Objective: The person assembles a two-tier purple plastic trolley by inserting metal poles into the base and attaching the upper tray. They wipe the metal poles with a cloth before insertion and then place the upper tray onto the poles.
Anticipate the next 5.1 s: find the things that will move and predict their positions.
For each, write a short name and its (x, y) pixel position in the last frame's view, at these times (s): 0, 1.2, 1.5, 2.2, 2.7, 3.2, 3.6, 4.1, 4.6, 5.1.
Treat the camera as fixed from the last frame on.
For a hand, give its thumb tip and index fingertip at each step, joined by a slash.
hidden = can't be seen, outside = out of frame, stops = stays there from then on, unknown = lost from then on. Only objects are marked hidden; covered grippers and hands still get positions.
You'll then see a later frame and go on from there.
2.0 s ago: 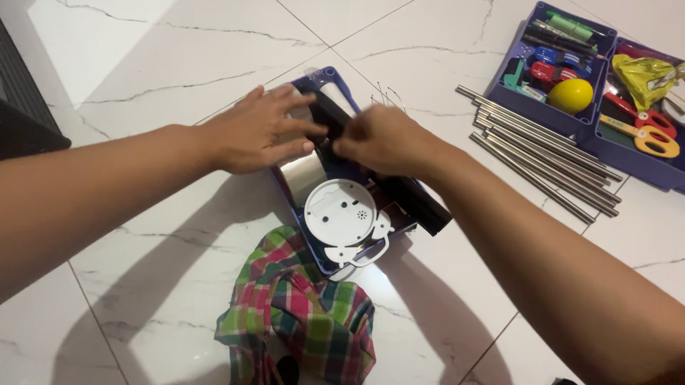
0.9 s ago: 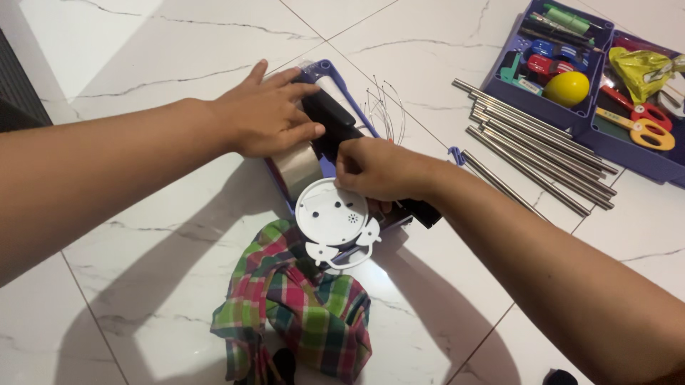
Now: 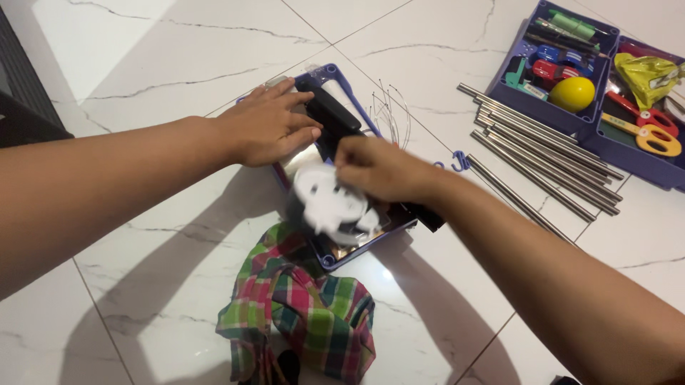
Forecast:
black alarm clock with white back: (330, 203) (350, 94) (358, 94) (340, 158) (343, 164) (341, 162) (332, 152) stops
small glue bottle with red tip: (394, 151) (394, 151) hidden hidden hidden (418, 156) (391, 116) (317, 63) (313, 64) (307, 65)
left hand: (313, 137)/(315, 131) (307, 136)/(316, 128) (308, 139)/(315, 128) (320, 146)/(325, 113) (331, 163)/(345, 123) (325, 154)/(333, 119) (294, 130)/(294, 109) (295, 130)/(291, 125) stops
right hand: (341, 176)/(345, 179) (378, 95)/(378, 92) (388, 75)/(385, 94) (330, 155)/(354, 162) (408, 127)/(417, 133) (418, 160)/(422, 163) (388, 96)/(389, 93) (322, 43)/(330, 43) (305, 60)/(311, 55) (309, 72)/(306, 70)

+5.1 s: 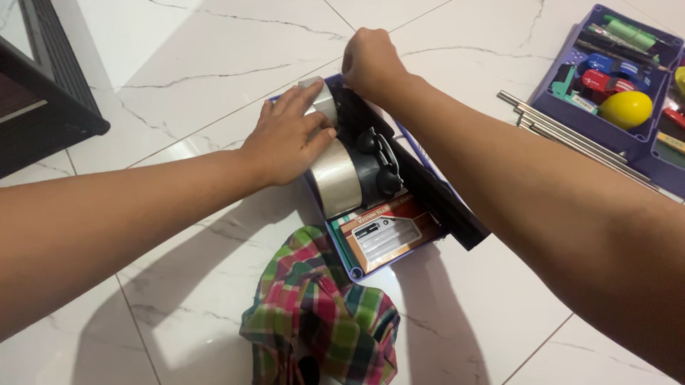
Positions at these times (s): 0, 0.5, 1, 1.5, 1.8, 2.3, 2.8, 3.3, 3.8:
black alarm clock with white back: (376, 168) (376, 168) (376, 168) (376, 168) (376, 168) (376, 168) (376, 168) (376, 168) (393, 133)
small blue plastic hooks: (484, 190) (484, 190) (478, 181) (472, 173) (452, 157) hidden hidden hidden hidden
wire head massager with red handle: (424, 129) (424, 129) (424, 129) (424, 129) (424, 129) (424, 129) (424, 129) (437, 131) (461, 81)
purple wheeled base tray with supplies: (359, 174) (359, 174) (359, 174) (359, 174) (359, 174) (359, 174) (349, 173) (351, 177) (372, 144)
left hand: (329, 137)/(325, 129) (327, 137)/(324, 132) (325, 132)/(324, 128) (323, 131)/(324, 126) (323, 132)/(323, 126) (321, 132)/(321, 126) (309, 128)/(317, 130) (352, 203)/(357, 156) (369, 143)/(371, 96)
right hand: (348, 76)/(345, 73) (433, 73)/(435, 67) (467, 174)/(470, 165) (458, 187)/(472, 173) (446, 148)/(441, 145) (440, 130)/(437, 135) (418, 164)/(415, 157) (431, 168)/(429, 161) (455, 111)/(474, 77)

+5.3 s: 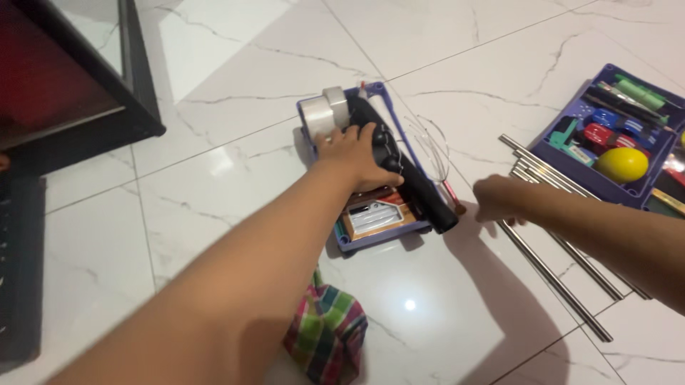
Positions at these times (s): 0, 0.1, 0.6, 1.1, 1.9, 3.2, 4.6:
black alarm clock with white back: (385, 153) (385, 148) (376, 160) (366, 175) stops
purple wheeled base tray with supplies: (362, 169) (361, 167) (362, 153) (365, 152) (362, 154) (369, 188) (369, 188)
metal pole: (554, 280) (554, 280) (556, 254) (500, 174) (488, 197) hidden (467, 274)
pink and green plaid cloth: (326, 332) (326, 332) (326, 332) (326, 332) (326, 332) hidden (502, 260)
left hand: (397, 186)/(369, 123) (397, 186)/(366, 126) (430, 173)/(405, 120) (442, 222)/(441, 191) (436, 223)/(433, 193) (301, 226)/(291, 215) (451, 238)/(462, 246)
right hand: (483, 217)/(495, 216) (507, 233)/(520, 230) (541, 238)/(553, 246) (490, 165)/(494, 177) (466, 180)/(476, 189) (492, 224)/(507, 204) (451, 283)/(445, 227)

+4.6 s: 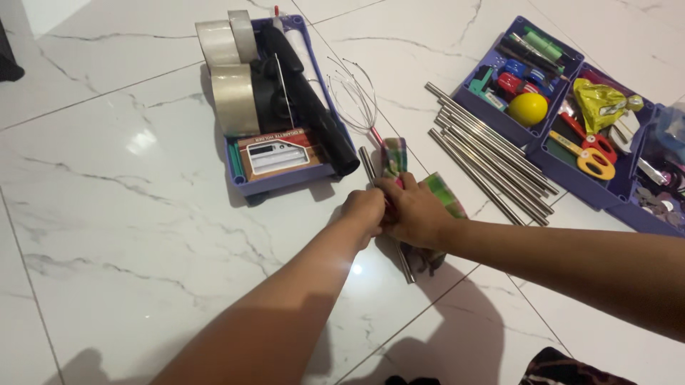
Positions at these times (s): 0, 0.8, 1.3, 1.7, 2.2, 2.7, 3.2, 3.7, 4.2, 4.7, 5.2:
metal pole: (386, 215) (401, 207) (454, 142) (464, 143) (427, 193) (449, 169) (423, 149) (397, 129) (372, 109) (378, 124) (395, 124)
pink and green plaid cloth: (422, 205) (430, 203) (487, 132) (490, 142) (470, 156) (437, 173) (434, 185) (417, 203) (433, 138) (422, 191) (439, 188)
left hand: (379, 189)/(389, 196) (401, 196)/(407, 184) (444, 157)/(441, 169) (457, 143)/(454, 161) (448, 159)/(453, 160) (409, 53)/(420, 66) (347, 20)/(375, 67) unknown
right hand: (377, 230)/(372, 177) (421, 189)/(421, 164) (448, 169)/(448, 134) (478, 124)/(484, 104) (478, 100)/(451, 109) (411, 141)/(425, 131) (399, 157)/(405, 152) (392, 193)/(394, 178) (427, 134)/(432, 108) (396, 180)/(393, 165) (415, 182)/(415, 156)

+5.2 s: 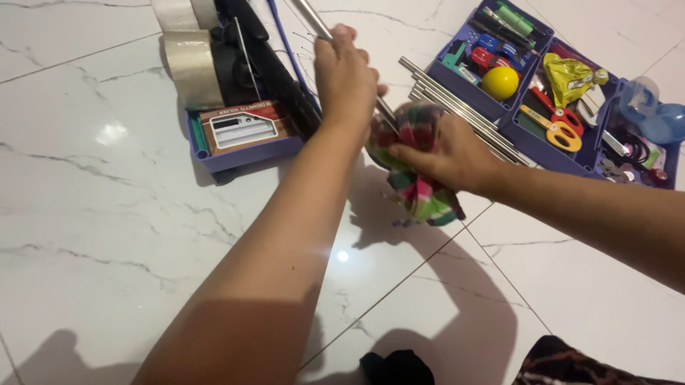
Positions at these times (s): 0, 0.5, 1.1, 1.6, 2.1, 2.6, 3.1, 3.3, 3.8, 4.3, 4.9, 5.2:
purple wheeled base tray with supplies: (237, 80) (237, 80) (237, 80) (237, 80) (245, 74) (249, 74) (245, 74) (244, 74) (239, 70) (235, 68) (240, 75) (248, 72)
metal pole: (377, 102) (358, 92) (331, 80) (370, 70) (379, 56) (372, 58) (345, 54) (349, 53) (353, 28) (362, 47) (369, 57) outside
pink and green plaid cloth: (417, 160) (435, 66) (440, 214) (423, 215) stops
left hand: (339, 27)/(357, 36) (406, 111)/(404, 113) (353, 56)/(352, 72) (341, 15)/(328, 46) (326, 112)/(292, 108) (326, 112)/(281, 102) (324, 113)/(278, 102) (324, 112)/(278, 102) (325, 107)/(276, 94) (335, 120)/(281, 107) (345, 127)/(294, 116) (344, 120)/(296, 107)
right hand: (397, 159)/(397, 134) (416, 140)/(415, 76) (401, 177)/(406, 151) (365, 73)/(364, 71) (368, 63)/(368, 57) (361, 71)/(361, 66) (339, 88)/(340, 80) (340, 95)/(342, 86) (334, 96)/(337, 89) (340, 114)/(340, 109) (344, 122)/(345, 116) (373, 161)/(381, 141)

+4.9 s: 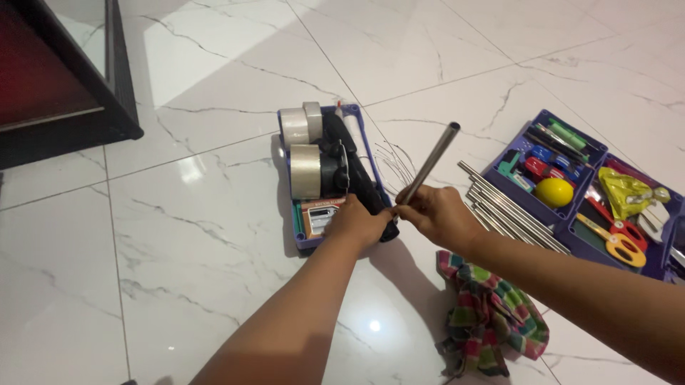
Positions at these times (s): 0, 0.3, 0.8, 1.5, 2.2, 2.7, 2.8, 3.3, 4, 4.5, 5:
purple wheeled base tray with supplies: (333, 176) (336, 173) (356, 178) (358, 173) (332, 167) (331, 179) stops
metal pole: (426, 169) (436, 111) stops
metal pole: (487, 245) (487, 245) (487, 245) (481, 240) (456, 217) (414, 204) (414, 202) (419, 199) (428, 195) (479, 194) (396, 203)
pink and green plaid cloth: (490, 312) (490, 312) (490, 312) (490, 312) (490, 312) (490, 312) (480, 337) (474, 225) (528, 213) (474, 239) (459, 275)
left hand: (397, 212)/(353, 198) (396, 206)/(355, 191) (421, 209)/(395, 193) (339, 202)/(342, 202) (367, 203)/(364, 216) (424, 202)/(429, 209) (418, 195)/(423, 202) (437, 212)/(446, 213) (416, 182)/(425, 184) (435, 209)/(433, 205) (389, 147)/(400, 160)
right hand: (398, 209)/(398, 204) (417, 241)/(424, 224) (467, 241)/(466, 235) (480, 248)/(482, 237) (462, 236)/(458, 224) (451, 256)/(453, 228) (452, 304)/(453, 261) (475, 229)/(482, 189) (541, 189)/(538, 181) (465, 185)/(453, 187) (413, 236)/(420, 228)

